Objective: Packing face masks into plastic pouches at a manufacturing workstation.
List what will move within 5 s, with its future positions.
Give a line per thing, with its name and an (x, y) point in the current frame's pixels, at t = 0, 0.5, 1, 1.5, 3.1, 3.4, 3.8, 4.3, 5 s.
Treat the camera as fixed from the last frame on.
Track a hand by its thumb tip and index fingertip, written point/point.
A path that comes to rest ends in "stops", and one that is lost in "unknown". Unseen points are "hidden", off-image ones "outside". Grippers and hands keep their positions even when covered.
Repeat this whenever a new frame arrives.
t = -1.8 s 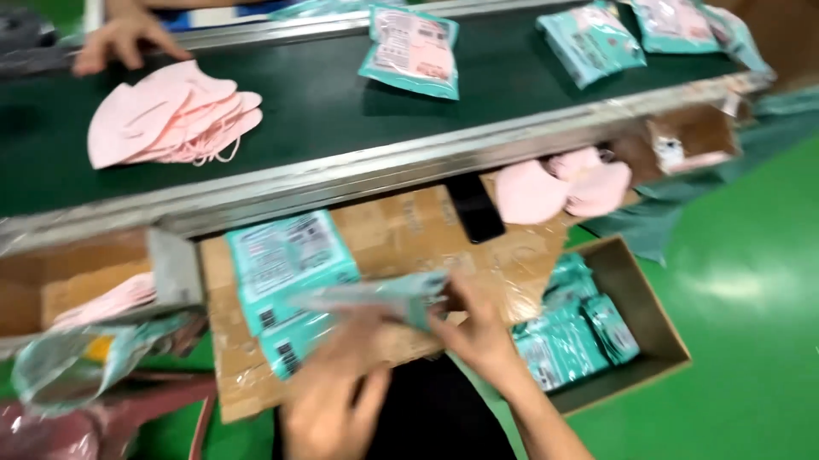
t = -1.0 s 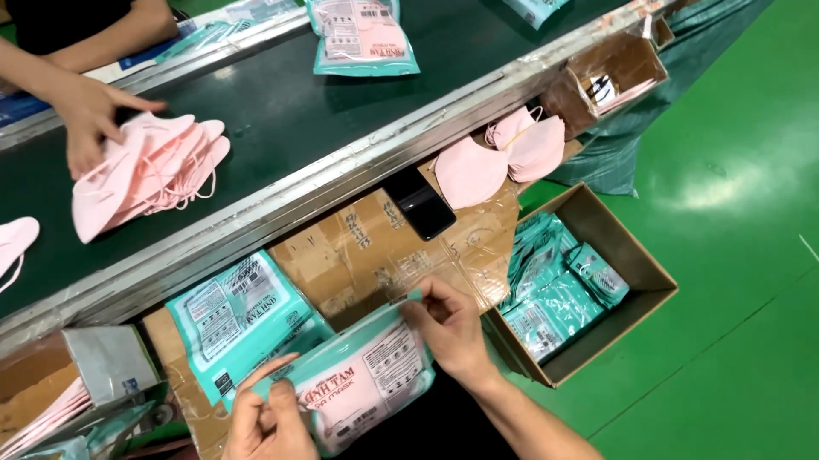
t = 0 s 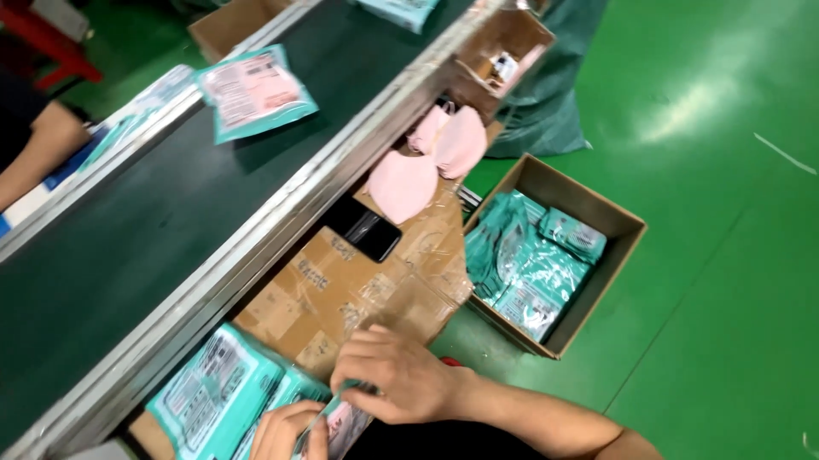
teal plastic mask pouch: (335, 422) (312, 358) (332, 77) stops
single pink face mask: (402, 185) (402, 185) (402, 185) (404, 187) (419, 163) (398, 168) (432, 166) (271, 300) outside
left hand: (321, 412)/(318, 413) (263, 329)/(252, 325) (396, 269)/(356, 229) (403, 222)/(388, 199) (445, 220)/(421, 181) (441, 217)/(415, 181) (439, 229)/(404, 189) (256, 317)/(263, 288) outside
right hand: (345, 397)/(345, 387) (433, 307)/(433, 302) (432, 208)/(437, 178) (422, 199)/(425, 174) (408, 113)/(407, 95) (396, 158)/(412, 132) (478, 223)/(466, 178) (344, 268)/(324, 249) (167, 406)/(154, 399)

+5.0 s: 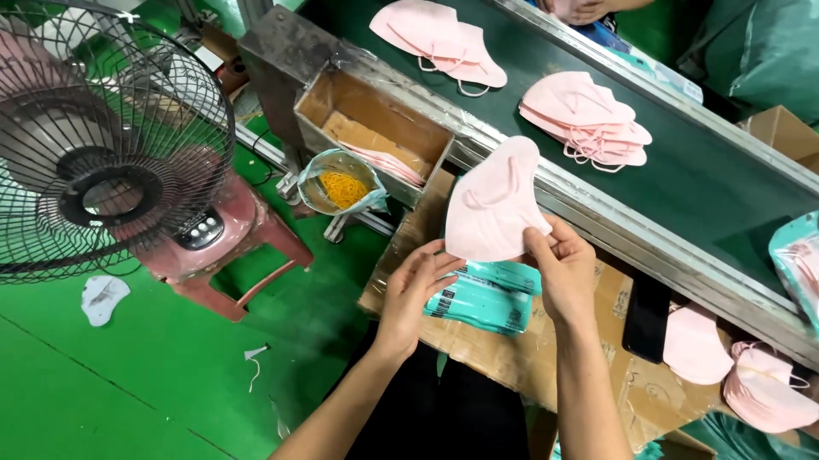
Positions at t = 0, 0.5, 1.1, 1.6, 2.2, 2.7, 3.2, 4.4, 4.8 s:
single pink face mask: (496, 204) (573, 242) (661, 348) (706, 348) stops
stack of pink face masks: (584, 119) (584, 119) (591, 102) (632, 392) (594, 379) (595, 377) (598, 330) (560, 337) (573, 294)
teal plastic mask pouch: (498, 237) (498, 237) (498, 237) (498, 237) (498, 237) (498, 237) (492, 240) (529, 266) (557, 285)
left hand: (427, 252)/(445, 242) (461, 242)/(464, 239) (588, 137)/(614, 121) (608, 381)/(641, 343) (565, 385)/(570, 345) (578, 377)/(579, 334) (493, 273)/(497, 264) (541, 332)/(539, 308) (567, 421)/(571, 410)
right hand: (529, 231)/(521, 215) (592, 272)/(594, 258) (665, 387)/(674, 373) (607, 396)/(638, 376) (576, 404)/(673, 372) (586, 395)/(645, 364) (626, 338)/(628, 321) (585, 331)/(613, 319) (586, 353)/(572, 349)

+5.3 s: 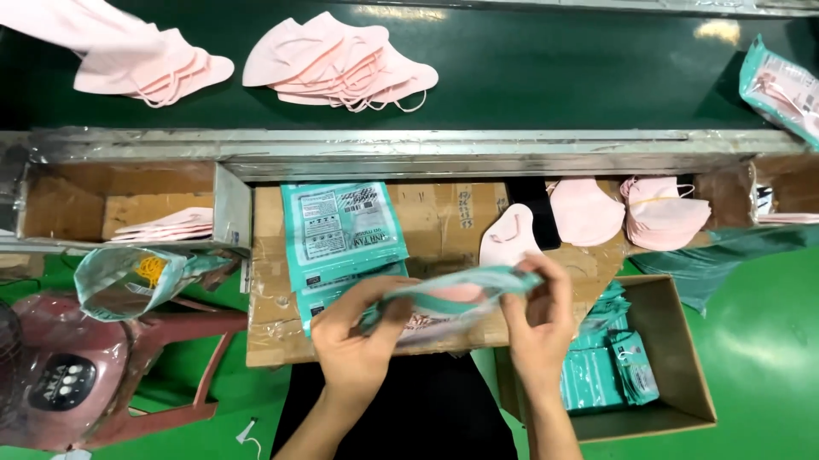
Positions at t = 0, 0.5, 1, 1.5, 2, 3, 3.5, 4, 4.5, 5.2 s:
stack of pink face masks: (442, 310) (442, 333) hidden hidden hidden hidden hidden hidden hidden hidden
teal plastic mask pouch: (442, 302) (444, 325) (582, 176) (640, 94) stops
stack of pink face masks: (338, 64) (338, 64) (338, 64) (455, 186) (505, 277) (504, 280) (491, 272) (436, 262) (422, 307) (425, 291)
teal plastic mask pouch: (340, 231) (340, 231) (340, 231) (340, 231) (340, 231) (340, 231) (340, 231) (339, 230) (395, 240) (375, 252)
left hand: (410, 303)/(407, 285) (420, 302)/(419, 294) (442, 166)/(395, 97) (464, 220)/(485, 190) (478, 295)/(463, 249) (491, 305)/(479, 246) (474, 297)/(452, 245) (342, 276)/(348, 266) (371, 265)/(374, 256) (407, 298)/(400, 285)
right hand: (501, 291)/(535, 257) (482, 294)/(481, 296) (605, 184)/(615, 183) (529, 254)/(557, 203) (520, 288)/(524, 260) (487, 316)/(550, 241) (512, 284)/(510, 265) (467, 259)/(471, 238) (423, 282)/(427, 277) (443, 267)/(475, 240)

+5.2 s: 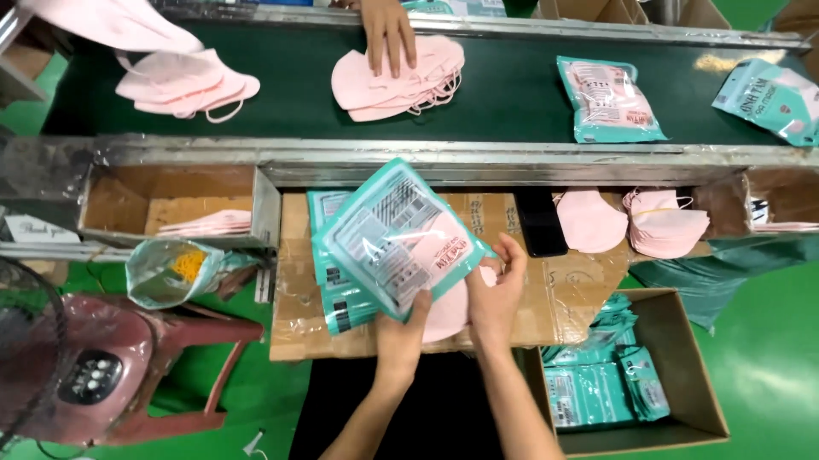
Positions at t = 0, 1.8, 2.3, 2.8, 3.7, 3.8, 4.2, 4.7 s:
teal plastic mask pouch: (399, 239) hidden hidden (470, 273) (664, 102) stops
teal plastic mask pouch: (328, 230) hidden hidden (338, 303) (377, 247) (353, 247) (368, 246) (368, 246)
stack of pink face masks: (186, 84) (186, 84) (186, 84) (186, 84) (186, 84) (186, 84) (186, 84) (466, 137)

